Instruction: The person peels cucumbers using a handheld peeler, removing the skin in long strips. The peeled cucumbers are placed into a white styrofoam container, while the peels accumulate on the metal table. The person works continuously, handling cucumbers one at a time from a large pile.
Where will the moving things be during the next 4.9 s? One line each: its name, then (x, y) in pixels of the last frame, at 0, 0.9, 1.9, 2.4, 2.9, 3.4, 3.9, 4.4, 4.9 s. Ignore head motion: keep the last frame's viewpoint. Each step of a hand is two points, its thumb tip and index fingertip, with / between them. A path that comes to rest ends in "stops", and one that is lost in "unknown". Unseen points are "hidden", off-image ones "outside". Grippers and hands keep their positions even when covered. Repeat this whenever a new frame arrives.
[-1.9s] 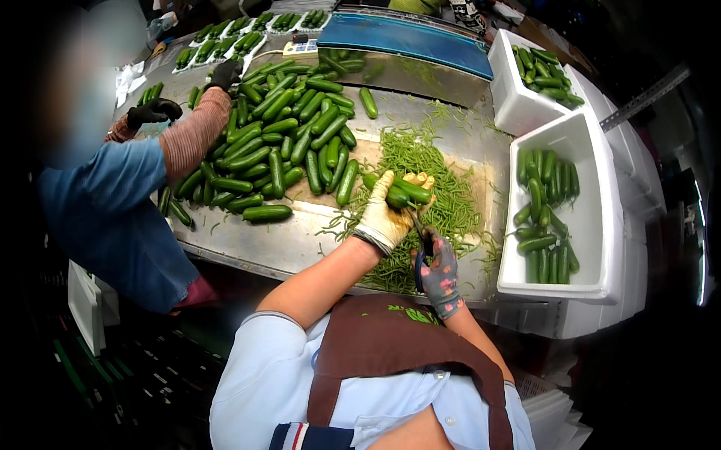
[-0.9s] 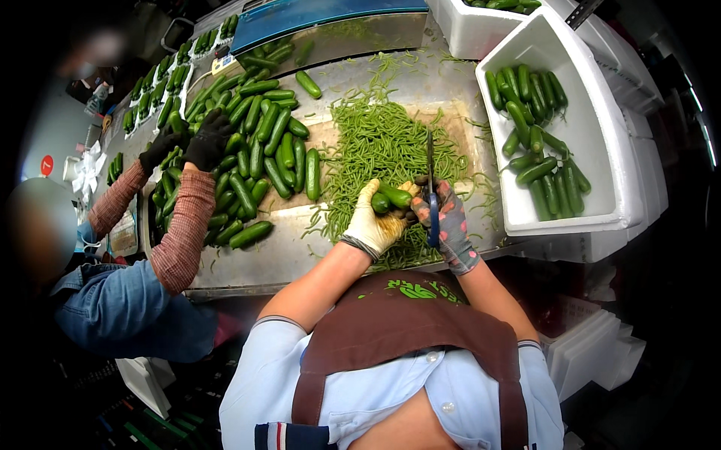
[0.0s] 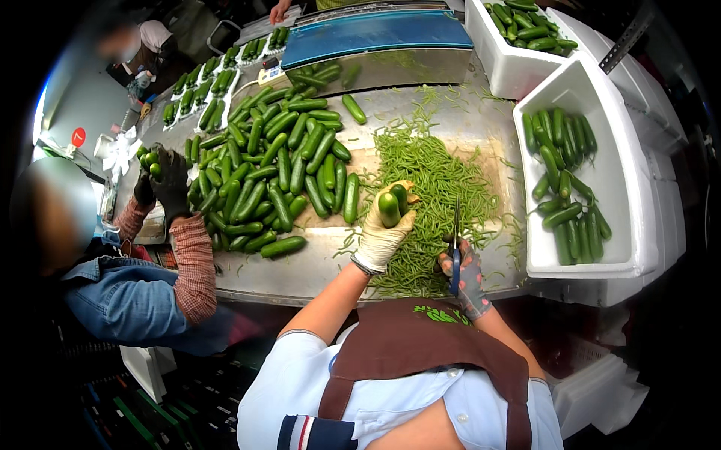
blue-handled scissors: (455, 250) (453, 258) (488, 276) (503, 270) (493, 251) (481, 249) (463, 247) (463, 263) (493, 274)
bunch of green cucumbers: (392, 205) (288, 148) hidden hidden hidden hidden hidden hidden hidden
pair of green cucumbers: hidden hidden (558, 173) (513, 160) (471, 197) (450, 213) (430, 214) hidden hidden
slim curved cucumber: hidden hidden hidden (516, 181) (504, 204) (507, 204) (507, 204) (507, 204) (499, 208)
left hand: (415, 216)/(406, 188) (269, 138)/(289, 132) (551, 198)/(566, 192) (497, 144)/(503, 148) (449, 185)/(468, 192) (425, 200)/(435, 202) (401, 205)/(408, 205) (373, 153)/(379, 142) (489, 203)/(498, 194)
right hand: (468, 240)/(448, 254) (452, 262)/(450, 253) (504, 273)/(487, 278) (512, 265)/(496, 271) (504, 246)/(491, 243) (494, 245)/(482, 244) (476, 240)/(465, 239) (472, 261)/(462, 257) (501, 271)/(488, 271)

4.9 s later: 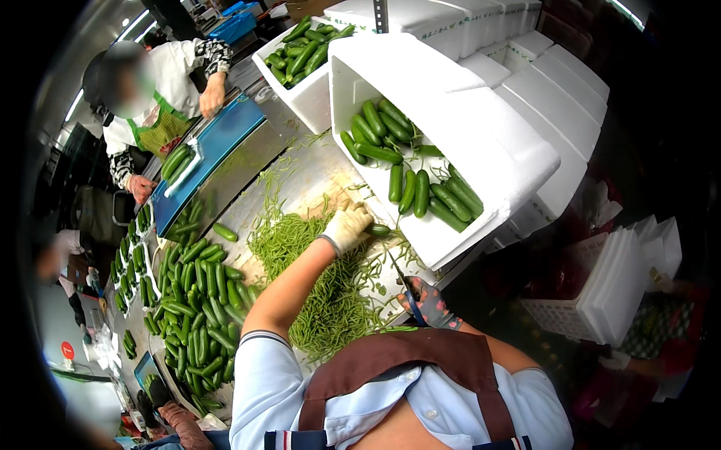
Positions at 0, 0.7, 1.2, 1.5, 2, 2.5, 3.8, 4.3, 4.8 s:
slim curved cucumber: (376, 229) (360, 236) (345, 241) (334, 246) (329, 287) (308, 296) hidden hidden hidden
plump green cucumber: (395, 182) (383, 188) (375, 191) (349, 252) (344, 293) (289, 275) hidden hidden hidden
pair of green cucumbers: (415, 192) (415, 192) (415, 192) (415, 192) (415, 192) (415, 192) (415, 192) (409, 188) (340, 247)
left hand: (367, 232)/(370, 218) (389, 189)/(387, 176) (372, 207)/(360, 160) (351, 268)/(324, 212) (347, 312)/(322, 247) (282, 278)/(302, 249) (368, 213)/(370, 202) (402, 207)/(392, 176) (345, 265)/(330, 232)
right hand: (412, 281)/(401, 289) (427, 304)/(417, 284) (409, 289)/(401, 280) (416, 269)/(401, 285) (398, 295)/(390, 279) (402, 271)/(388, 278) (419, 285)/(403, 296) (429, 278)/(411, 299) (416, 270)/(406, 273)

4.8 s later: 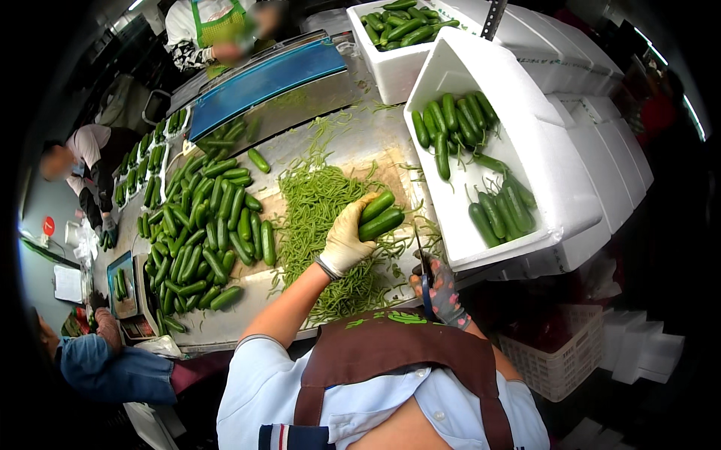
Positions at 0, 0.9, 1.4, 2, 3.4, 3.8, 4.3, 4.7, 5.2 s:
blue-handled scissors: (425, 270) (392, 266) (395, 273) (440, 294) (461, 287) (465, 280) (465, 276) (461, 262) (441, 270)
pair of green cucumbers: (380, 215) (320, 237) (306, 237) hidden hidden hidden hidden hidden hidden
left hand: (375, 235)/(374, 197) (320, 229)/(341, 217) (289, 222)/(305, 216) (472, 226)/(497, 190) (490, 232)/(491, 227) (501, 227)/(500, 220) (487, 216)/(492, 203) (482, 228)/(492, 202) (444, 182)/(443, 158)
right hand: (434, 265)/(424, 264) (391, 281)/(395, 262) (396, 275)/(392, 268) (429, 300)/(434, 291) (444, 258)/(429, 266) (439, 253)/(425, 262) (435, 252)/(422, 263) (432, 245)/(419, 259) (425, 240)/(412, 258)

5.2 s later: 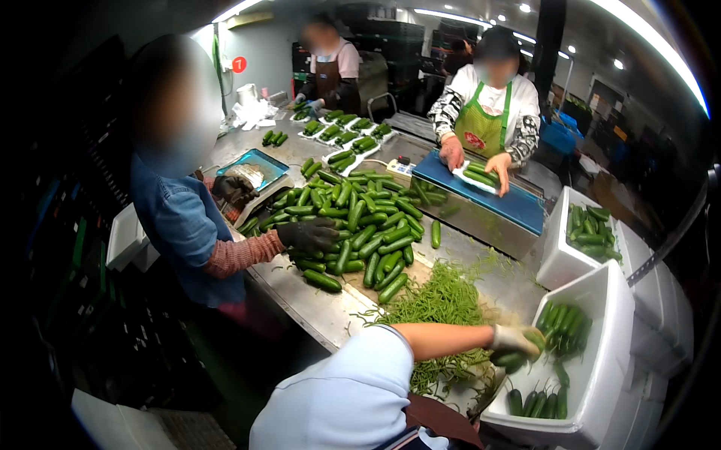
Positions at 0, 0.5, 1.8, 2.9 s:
blue-handled scissors: (469, 413) (454, 404) (455, 369) (445, 392)
bunch of three cucumbers: (518, 350) (464, 322) (443, 335) (389, 238)
left hand: (535, 357)/(545, 343) (469, 344)/(482, 300) (441, 304)/(450, 321) (379, 229)/(392, 235)
right hand: (478, 387)/(457, 390) (466, 406)/(449, 398) (452, 380)/(468, 365) (451, 398)/(445, 389)

